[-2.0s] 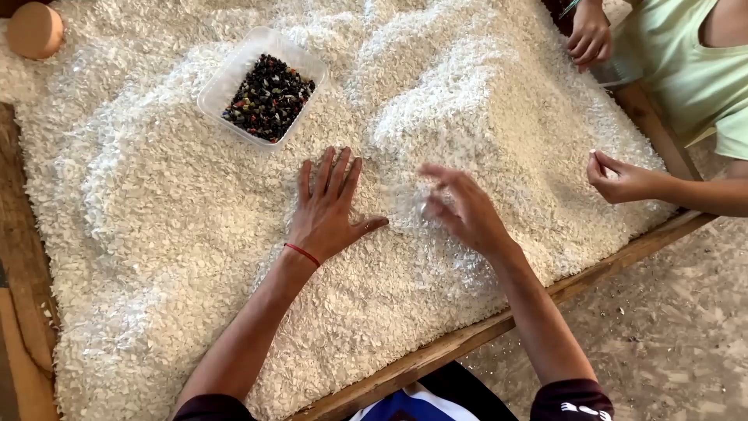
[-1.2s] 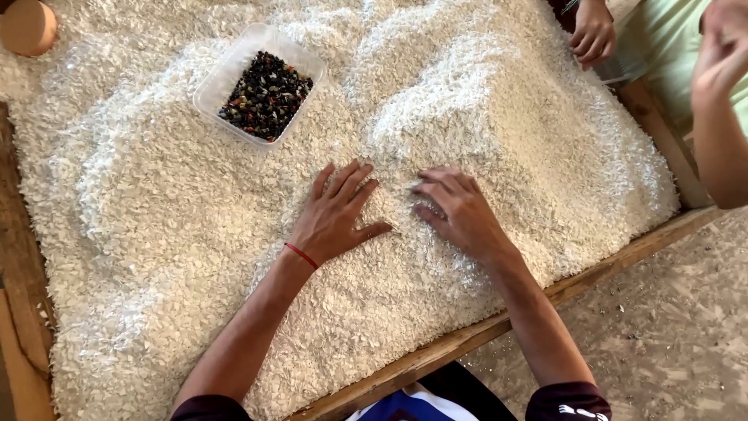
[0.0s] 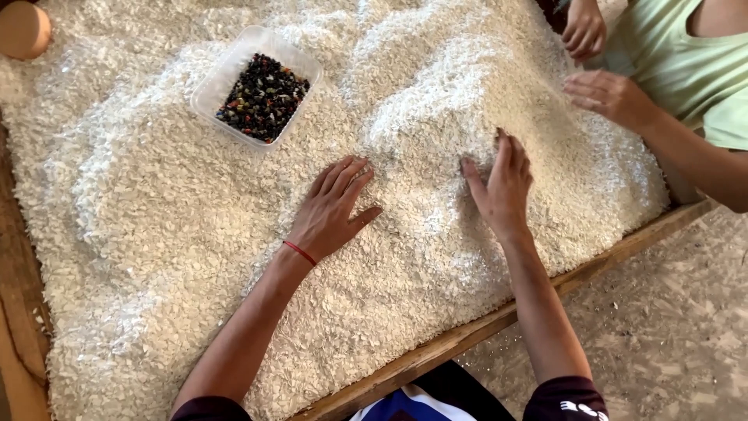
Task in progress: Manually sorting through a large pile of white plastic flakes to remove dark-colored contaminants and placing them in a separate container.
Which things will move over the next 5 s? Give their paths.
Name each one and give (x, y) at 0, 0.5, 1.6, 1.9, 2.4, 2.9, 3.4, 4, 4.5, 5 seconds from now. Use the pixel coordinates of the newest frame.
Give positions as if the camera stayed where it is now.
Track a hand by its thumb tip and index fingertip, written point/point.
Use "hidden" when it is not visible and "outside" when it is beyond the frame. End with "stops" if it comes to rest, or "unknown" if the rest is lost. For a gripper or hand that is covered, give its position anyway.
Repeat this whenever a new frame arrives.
left hand: (382, 213)/(372, 174) (380, 213)/(372, 174) (382, 213)/(373, 175) (324, 160)/(313, 131) (318, 161)/(289, 123) (324, 164)/(309, 131) (375, 206)/(371, 167) (370, 216)/(374, 179) stops
right hand: (464, 157)/(499, 134) (412, 216)/(399, 202) (437, 194)/(435, 198) (429, 199)/(424, 191) (423, 202)/(418, 191) (422, 203)/(416, 189) (418, 202)/(411, 185) (415, 216)/(401, 206) (454, 173)/(466, 148) (437, 191)/(432, 172)

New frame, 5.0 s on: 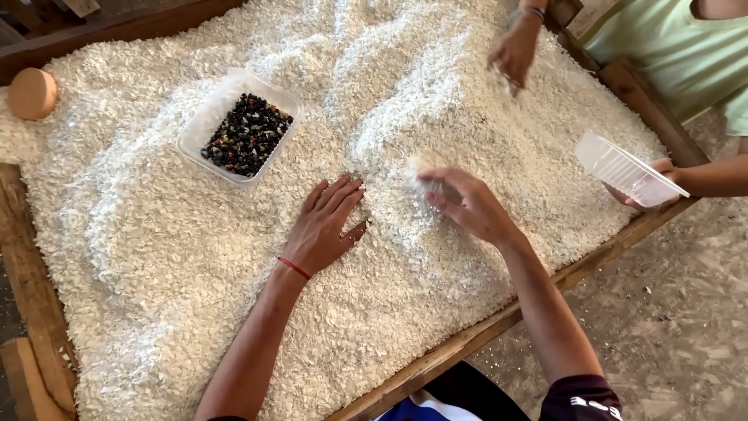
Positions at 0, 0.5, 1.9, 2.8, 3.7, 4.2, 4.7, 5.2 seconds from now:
right hand: (424, 198)/(419, 180) (459, 154)/(467, 133) (478, 124)/(482, 117) (503, 121)/(492, 130) (419, 108)/(412, 125) (354, 107)/(356, 107) (404, 170)/(388, 161) (418, 143)/(413, 128)

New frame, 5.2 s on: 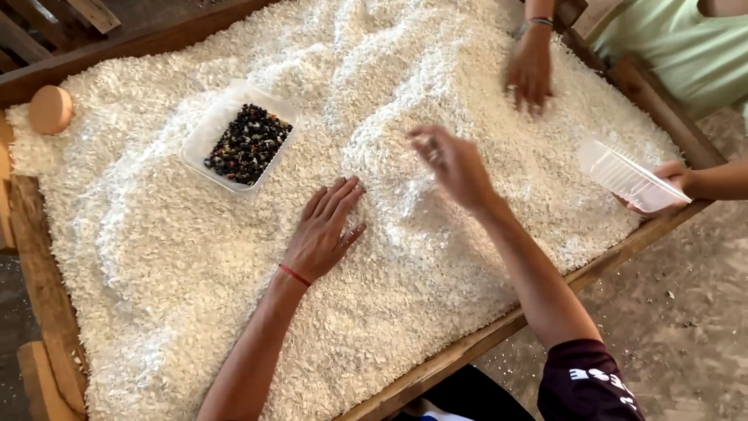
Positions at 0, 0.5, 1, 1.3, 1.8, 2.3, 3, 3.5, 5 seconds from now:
handful of white plastic flakes: hidden hidden hidden hidden hidden hidden hidden (347, 175) (352, 224)
left hand: (367, 227)/(364, 189) (369, 227)/(363, 188) (371, 243)/(367, 193) (364, 233)/(352, 178) (369, 230)/(361, 184) (368, 227)/(357, 181) (364, 221)/(350, 177) (303, 188)/(321, 172) (269, 224)/(292, 201)
right hand: (414, 148)/(409, 133) (442, 128)/(437, 109) (373, 175)/(379, 145) (355, 237)/(345, 226) (456, 126)/(462, 104) (457, 114)/(450, 109) (421, 133)/(431, 124) (369, 185)/(364, 153) (395, 163)/(394, 174)

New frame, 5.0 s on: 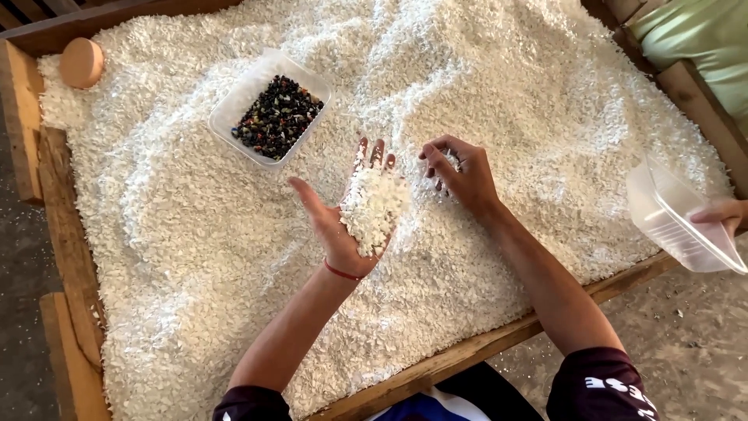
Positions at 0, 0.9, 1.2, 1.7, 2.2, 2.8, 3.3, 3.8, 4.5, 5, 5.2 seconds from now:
handful of white plastic flakes: (373, 207) (445, 173) (436, 185) hidden hidden hidden hidden hidden hidden hidden hidden
left hand: (290, 199)/(314, 178) (286, 175)/(349, 126) (289, 173)/(353, 125) (421, 204)/(409, 157) (428, 224)/(417, 169) (425, 227)/(418, 172) (417, 214)/(417, 174) (416, 216)/(417, 173) (416, 218)/(415, 174) (412, 222)/(414, 171) (412, 224)/(414, 171)
right hand: (424, 148)/(422, 160) (490, 127)/(436, 117) (491, 136)/(423, 131) (489, 129)/(426, 136) (435, 147)/(431, 141) (425, 209)/(426, 201) (423, 209)/(422, 200) (418, 207)/(415, 200) (413, 211)/(410, 202) stops

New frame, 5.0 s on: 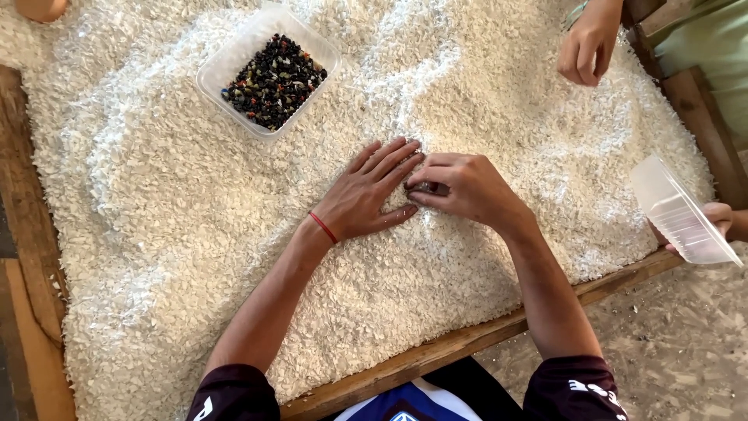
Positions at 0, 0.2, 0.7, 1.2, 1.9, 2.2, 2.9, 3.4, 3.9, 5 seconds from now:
small dark plastic fleck: hidden hidden hidden (424, 166) (387, 138) (290, 62) hidden hidden hidden hidden
left hand: (417, 210)/(424, 155) (417, 211)/(424, 156) (418, 213)/(424, 154) (419, 215)/(423, 154) (421, 217)/(424, 158) (413, 216)/(415, 162) (421, 213)/(414, 170) (405, 175)/(392, 139) (401, 178)/(391, 146) (402, 180)/(390, 148)
right hand: (414, 198)/(411, 187) (413, 199)/(411, 187) (410, 194)/(411, 187) (429, 169)/(424, 166) (394, 134)/(395, 142) (293, 73)/(292, 59) (406, 124)/(424, 101) (430, 133)/(427, 123) (364, 115)/(365, 102) (353, 85)/(349, 83)

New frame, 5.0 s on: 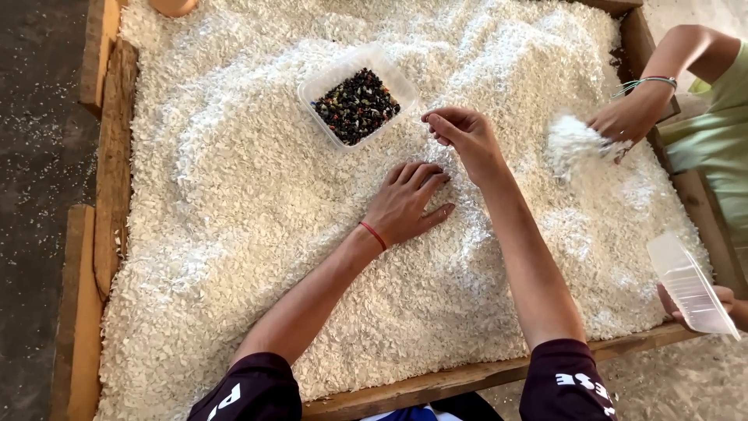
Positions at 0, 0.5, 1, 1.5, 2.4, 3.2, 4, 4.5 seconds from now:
handful of white plastic flakes: hidden hidden hidden hidden hidden (497, 176) (556, 194) (584, 196)
left hand: (453, 209)/(446, 180) (451, 207)/(445, 181) (460, 213)/(450, 159) (461, 228)/(459, 164) (441, 190)/(442, 165) (452, 193)/(449, 171) (450, 195)/(448, 177) (449, 195)/(447, 177)
right hand: (432, 119)/(426, 118) (406, 102)/(397, 88) (452, 170)/(467, 150) (477, 194)/(458, 164) (560, 174)/(554, 173) (483, 191)/(500, 171) (547, 168)/(543, 172) (605, 171)/(585, 172)

